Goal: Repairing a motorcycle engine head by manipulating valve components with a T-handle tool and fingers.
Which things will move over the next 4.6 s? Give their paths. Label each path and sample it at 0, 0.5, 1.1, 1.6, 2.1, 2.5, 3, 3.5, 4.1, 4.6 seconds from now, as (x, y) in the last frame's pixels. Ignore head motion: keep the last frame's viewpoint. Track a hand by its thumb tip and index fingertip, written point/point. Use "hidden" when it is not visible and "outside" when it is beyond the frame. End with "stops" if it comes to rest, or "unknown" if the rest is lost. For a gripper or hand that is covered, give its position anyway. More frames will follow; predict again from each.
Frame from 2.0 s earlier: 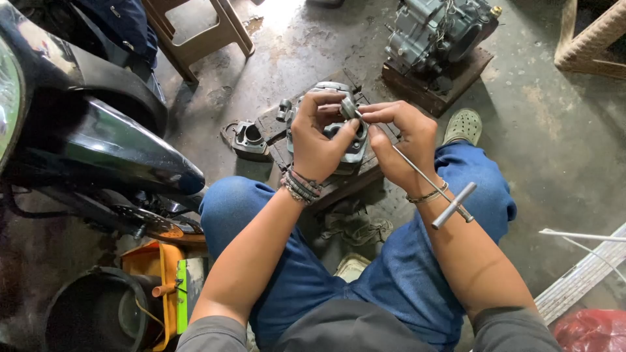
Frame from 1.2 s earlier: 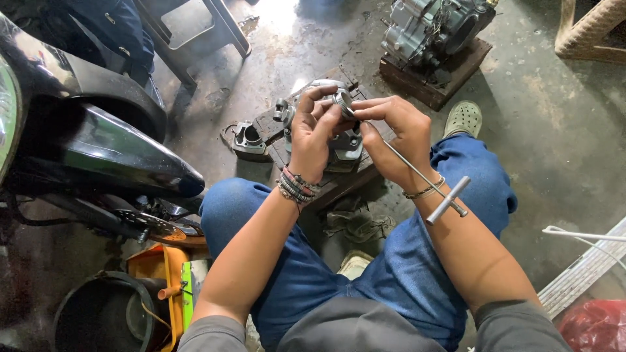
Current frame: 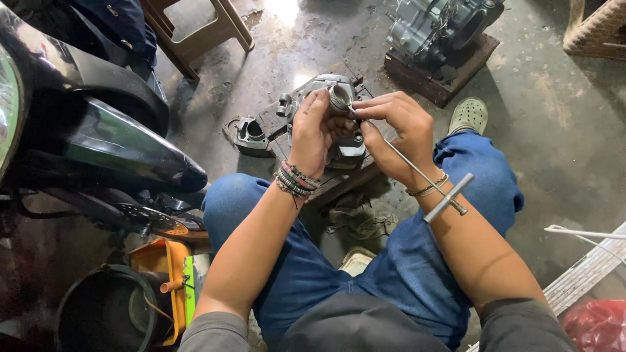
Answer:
small round metal valve cap: (339, 97) (338, 105) (349, 108) (341, 103) (330, 99) (330, 99) (321, 105) (320, 109) (317, 105) (327, 109)
metal T-handle tool: (409, 162) (406, 163) (408, 168) (415, 149) (406, 153) (408, 155) (410, 151) (423, 152) (448, 136) (446, 139)
left hand: (319, 92)/(336, 93) (316, 87)/(345, 105) (335, 94)/(347, 97) (326, 91)/(340, 90) (310, 84)/(333, 94) (306, 84)/(336, 97) (297, 88)/(338, 97) (299, 88)/(341, 100) (295, 88)/(336, 97) (303, 91)/(344, 99)
right hand: (363, 118)/(356, 116) (359, 121)/(353, 117) (358, 127)/(350, 121) (362, 115)/(354, 112) (352, 115)/(342, 111) (348, 116)/(341, 114) (352, 116)/(345, 114) (366, 119)/(358, 116) (405, 112)/(389, 101) (397, 109)/(383, 102)

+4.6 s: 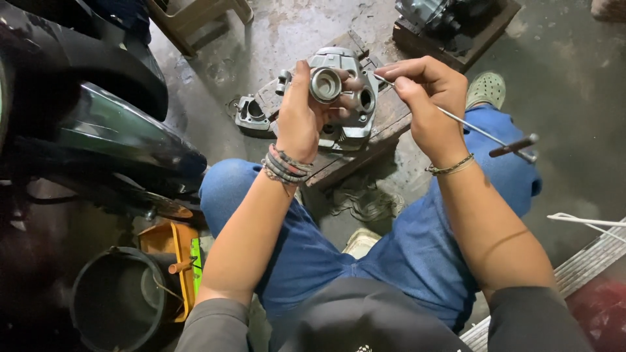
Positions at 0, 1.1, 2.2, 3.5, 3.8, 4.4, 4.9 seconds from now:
small round metal valve cap: (325, 84) (356, 80) (354, 80) (353, 77) (351, 78) (363, 87) (353, 77)
metal T-handle tool: (456, 117) (424, 131) (420, 141) (419, 143) (418, 144) (426, 146) (418, 149)
left hand: (298, 64)/(344, 73) (357, 105)/(349, 56) (362, 92)/(347, 59) (361, 93)/(339, 50) (356, 93)/(331, 51) (372, 101)/(355, 68) (355, 90)/(343, 62)
right hand: (402, 84)/(387, 76) (379, 100)/(373, 86) (373, 96)/(368, 91) (370, 96)/(367, 92) (371, 96)/(366, 93) (378, 95)/(374, 94) (371, 98)/(367, 96)

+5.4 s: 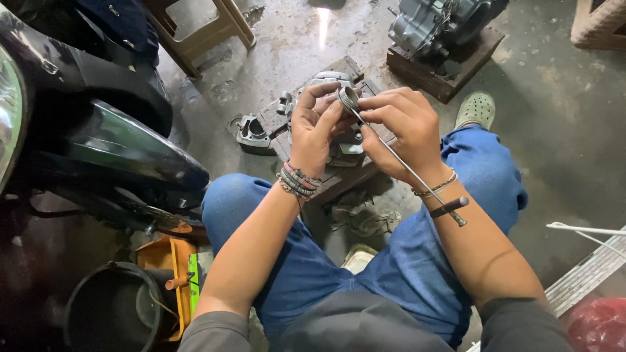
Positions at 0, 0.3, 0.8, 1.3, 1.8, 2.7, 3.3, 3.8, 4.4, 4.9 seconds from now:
small round metal valve cap: (347, 98) (362, 112) (343, 97) (345, 95) (338, 101) (360, 106) (354, 96) stops
metal T-handle tool: (407, 166) (418, 161) (407, 161) (406, 161) (404, 163) (420, 160) (415, 164) (414, 168) stops
left hand: (336, 103)/(336, 84) (368, 123)/(359, 95) (332, 99)/(331, 84) (332, 97)/(334, 83) (318, 95)/(336, 89) (363, 119)/(356, 88) (356, 109)/(345, 81) (360, 111)/(346, 81) stops
right hand: (363, 121)/(360, 118) (377, 114)/(372, 112) (364, 119)/(360, 116) (363, 118)/(360, 114) (361, 122)/(357, 118) (371, 118)/(369, 115) stops

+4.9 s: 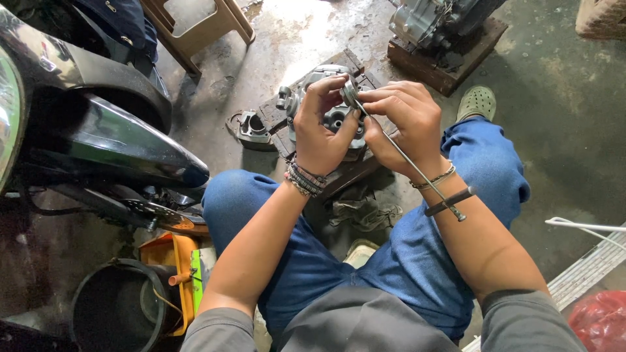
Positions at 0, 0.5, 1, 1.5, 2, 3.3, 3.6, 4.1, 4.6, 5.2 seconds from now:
small round metal valve cap: (349, 92) (355, 96) (354, 96) (353, 95) (351, 95) (359, 100) (355, 96) (356, 97) (349, 90) (355, 93)
left hand: (358, 108)/(342, 79) (357, 109)/(352, 82) (361, 109)/(351, 80) (360, 107)/(347, 80) (360, 108)/(346, 79) (362, 112)/(356, 85) (361, 108)/(350, 81) (359, 110)/(349, 81) (353, 104)/(342, 76) (361, 114)/(348, 78)

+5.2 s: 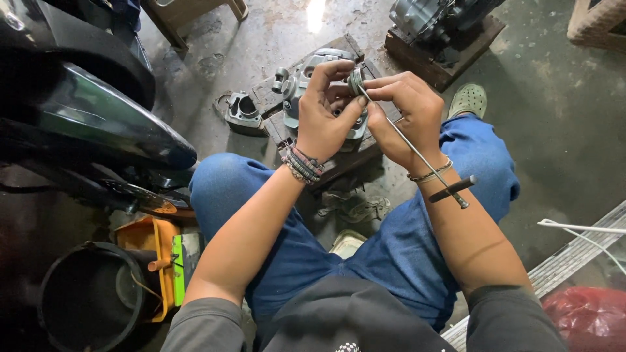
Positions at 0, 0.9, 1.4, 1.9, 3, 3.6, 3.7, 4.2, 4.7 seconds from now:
left hand: (361, 104)/(351, 65) (351, 93)/(345, 63) (347, 87)/(340, 57) (338, 79)/(342, 66) (335, 77)/(342, 66) (341, 80)/(346, 77) (333, 78)/(342, 79) (332, 77)/(342, 70) (340, 78)/(349, 80)

